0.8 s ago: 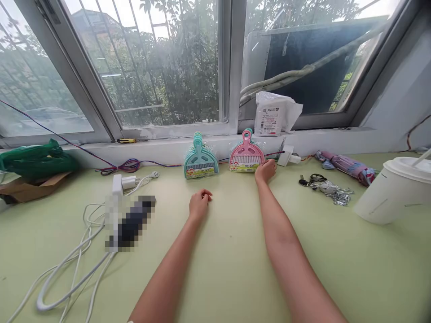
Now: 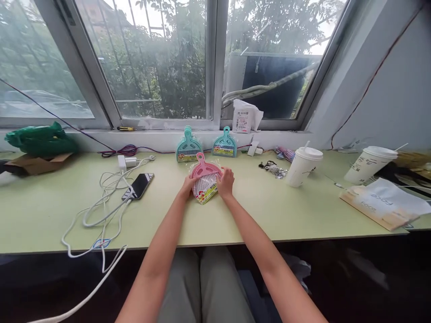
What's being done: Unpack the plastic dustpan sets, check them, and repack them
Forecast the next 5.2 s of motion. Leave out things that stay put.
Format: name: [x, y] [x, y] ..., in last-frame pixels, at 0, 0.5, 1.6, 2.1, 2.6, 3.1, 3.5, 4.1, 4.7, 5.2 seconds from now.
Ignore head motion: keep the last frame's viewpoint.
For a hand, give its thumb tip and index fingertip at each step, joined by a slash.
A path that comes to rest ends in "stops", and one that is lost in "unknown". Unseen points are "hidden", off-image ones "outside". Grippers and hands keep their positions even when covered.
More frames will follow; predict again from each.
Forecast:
pink dustpan: [205, 176] [196, 166] [198, 166] [204, 171] [206, 176] [218, 170] [202, 174] [214, 182] [207, 178] [191, 184]
pink hand brush: [205, 177] [196, 167] [198, 166] [204, 171] [207, 176] [218, 170] [201, 174] [210, 181] [209, 176] [226, 190]
colorful paper label: [209, 193] [207, 181] [242, 171] stops
clear plastic bag: [204, 174] [194, 165] [195, 165] [197, 168] [186, 174] [141, 167] stops
left hand: [203, 177]/[202, 174] [192, 170]/[190, 167] [195, 170]/[190, 164] [192, 168]/[193, 167] [171, 175]/[167, 170] [164, 175]/[149, 174] [193, 168]/[195, 167] [202, 170]/[208, 169] [205, 173]/[205, 164] [176, 175]/[176, 177]
right hand: [219, 175]/[219, 171] [209, 180]/[213, 176] [211, 172]/[213, 174] [214, 174]/[216, 173] [218, 176]/[216, 170] [225, 175]/[227, 170] [217, 173]/[218, 166] [212, 171]/[212, 174] [211, 169]/[214, 170] [224, 176]/[227, 178]

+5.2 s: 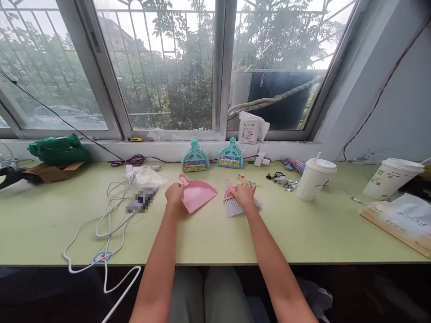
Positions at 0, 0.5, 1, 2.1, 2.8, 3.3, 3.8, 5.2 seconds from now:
pink dustpan: [197, 195] [209, 200] [229, 202] [224, 189] [197, 179] [195, 181] [215, 180] [221, 181]
pink hand brush: [234, 202] [239, 199] [228, 199] [225, 188] [198, 179] [195, 180] [214, 180] [220, 180]
colorful paper label: [250, 181] [250, 181] [250, 181] [250, 181] [234, 195] [229, 193] [219, 190] [227, 186]
left hand: [182, 184]/[182, 186] [196, 188]/[196, 191] [212, 195]/[216, 192] [224, 188]/[225, 184] [195, 180]/[191, 178] [193, 181]/[190, 180] [214, 183]/[209, 178] [178, 188]/[173, 181]
right hand: [231, 187]/[235, 188] [231, 190]/[233, 186] [222, 194]/[222, 191] [226, 180]/[227, 174] [234, 187]/[235, 182] [232, 186]/[229, 185] [215, 186]/[216, 175] [226, 186]/[231, 182]

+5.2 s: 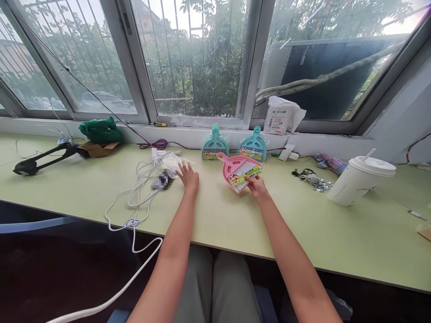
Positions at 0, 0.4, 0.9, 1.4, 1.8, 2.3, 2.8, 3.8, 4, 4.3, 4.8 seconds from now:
pink dustpan: [239, 170] [240, 173] [236, 175] [235, 180] [231, 178] [233, 168] [236, 165] [239, 164] [233, 166] [226, 169] [228, 170]
pink hand brush: [238, 170] [240, 172] [236, 175] [235, 179] [231, 177] [233, 167] [236, 164] [239, 163] [233, 165] [226, 168] [228, 169]
colorful paper label: [245, 177] [246, 177] [244, 178] [243, 180] [237, 182] [239, 176] [241, 174] [243, 171] [237, 173] [228, 174] [229, 176]
clear plastic bag: [172, 163] [186, 179] [202, 175] [200, 172] [215, 165] [222, 157] [233, 161] [236, 163] [232, 165] [225, 168] [228, 169]
left hand: [196, 173]/[192, 166] [209, 176]/[202, 172] [205, 179]/[206, 175] [204, 172]/[204, 173] [218, 171]/[219, 171] [215, 162]/[216, 161] [233, 174]/[233, 170] [236, 176]/[233, 168] [228, 174]/[227, 167] [218, 173]/[218, 166] [222, 176]/[225, 173]
right hand: [244, 176]/[250, 173] [245, 177]/[250, 173] [244, 178]/[247, 173] [242, 181]/[246, 176] [235, 181]/[239, 176] [237, 175]/[242, 172] [239, 173]/[245, 170] [243, 170]/[245, 171] [247, 170]/[245, 174] [247, 176]/[243, 166] [245, 173]/[242, 172]

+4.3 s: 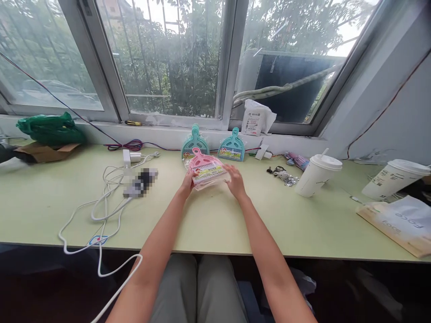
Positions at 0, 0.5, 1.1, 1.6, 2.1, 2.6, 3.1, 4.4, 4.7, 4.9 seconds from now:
pink dustpan: [207, 170] [209, 172] [220, 168] [200, 155] [194, 148] stops
pink hand brush: [207, 170] [209, 171] [220, 168] [200, 155] [194, 148] stops
colorful paper label: [209, 175] [210, 177] [219, 178] [200, 164] [194, 158] stops
clear plastic bag: [206, 170] [209, 171] [220, 167] [200, 153] [193, 147] stops
teal dustpan: [232, 146] [232, 146] [232, 146] [232, 146] [232, 146] [232, 146] [236, 151] [214, 170] [210, 174] [209, 174]
teal hand brush: [232, 146] [232, 146] [232, 146] [232, 146] [232, 146] [232, 146] [236, 151] [214, 170] [210, 174] [209, 174]
colorful paper label: [231, 154] [231, 154] [231, 154] [231, 154] [231, 154] [229, 155] [233, 159] [218, 180] stops
clear plastic bag: [232, 144] [232, 144] [232, 144] [232, 144] [232, 144] [232, 144] [236, 149] [212, 168] [202, 166] [191, 159]
left hand: [199, 175]/[199, 167] [204, 178]/[206, 174] [208, 179]/[205, 173] [188, 163]/[188, 162] [183, 158]/[182, 154] [186, 153]/[177, 145] [190, 155]/[189, 148] [202, 169]/[203, 170] [191, 166]/[192, 169] [172, 168]/[176, 167]
right hand: [228, 176]/[223, 167] [226, 173]/[223, 172] [230, 176]/[234, 172] [212, 163]/[214, 158] [205, 157]/[207, 147] [241, 154]/[246, 153] [249, 159]/[250, 157] [220, 175]/[226, 173] [218, 177]/[220, 172] [219, 177]/[221, 172]

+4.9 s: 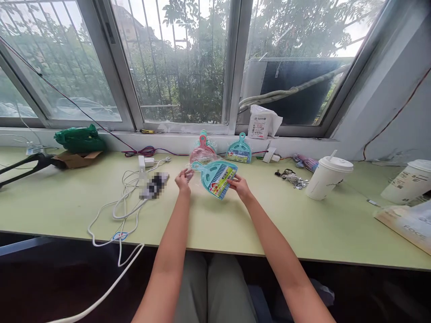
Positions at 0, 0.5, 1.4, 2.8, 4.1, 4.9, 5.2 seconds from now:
teal dustpan: [217, 177] [232, 173] [222, 182] [204, 168] [237, 192] [234, 188] [230, 183]
teal hand brush: [217, 177] [232, 172] [221, 182] [249, 174] [238, 190] [232, 187] [230, 183]
colorful paper label: [223, 181] [235, 177] [267, 181] stops
clear plastic bag: [200, 163] [159, 169] stops
left hand: [182, 171]/[186, 170] [183, 171]/[186, 171] [214, 174]/[216, 176] [195, 169]/[195, 165] [221, 189]/[225, 182] [221, 178]/[218, 169] [223, 181]/[227, 182]
right hand: [227, 180]/[228, 175] [238, 179]/[241, 176] [232, 178]/[231, 180] [254, 167]/[247, 167] [231, 186]/[231, 186] [229, 181]/[231, 181] [244, 172]/[242, 171]

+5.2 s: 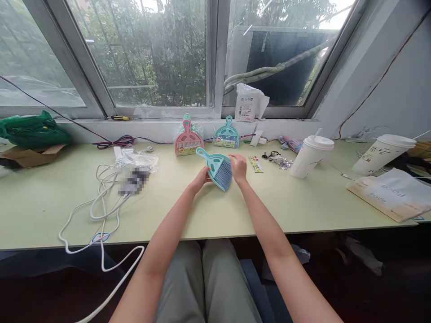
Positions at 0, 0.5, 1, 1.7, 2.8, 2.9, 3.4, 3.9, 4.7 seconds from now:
teal dustpan: [218, 170] [194, 162] [193, 162] [203, 164] [215, 158] [216, 159] [216, 160] [210, 164] [203, 168]
teal hand brush: [218, 170] [194, 162] [193, 162] [203, 163] [215, 158] [216, 159] [216, 160] [210, 164] [203, 168]
colorful paper label: [256, 164] [225, 169] [226, 171] [211, 166] [220, 161] [221, 162] [221, 162] [215, 165] [208, 168]
clear plastic bag: [138, 161] [138, 161] [138, 161] [138, 161] [139, 162] [140, 164] [166, 174] [162, 177] [178, 160]
left hand: [211, 169]/[214, 169] [187, 161]/[188, 161] [187, 163]/[187, 161] [205, 169]/[201, 162] [169, 172]/[162, 163] [168, 173]/[162, 164] [169, 171]/[169, 167] [176, 174]/[174, 169] [184, 167]/[190, 160]
right hand: [232, 158]/[229, 157] [233, 171]/[226, 171] [224, 172]/[222, 168] [207, 172]/[206, 162] [222, 165]/[225, 161] [223, 165]/[226, 161] [223, 166]/[226, 162] [219, 168]/[221, 163] [212, 170]/[212, 165]

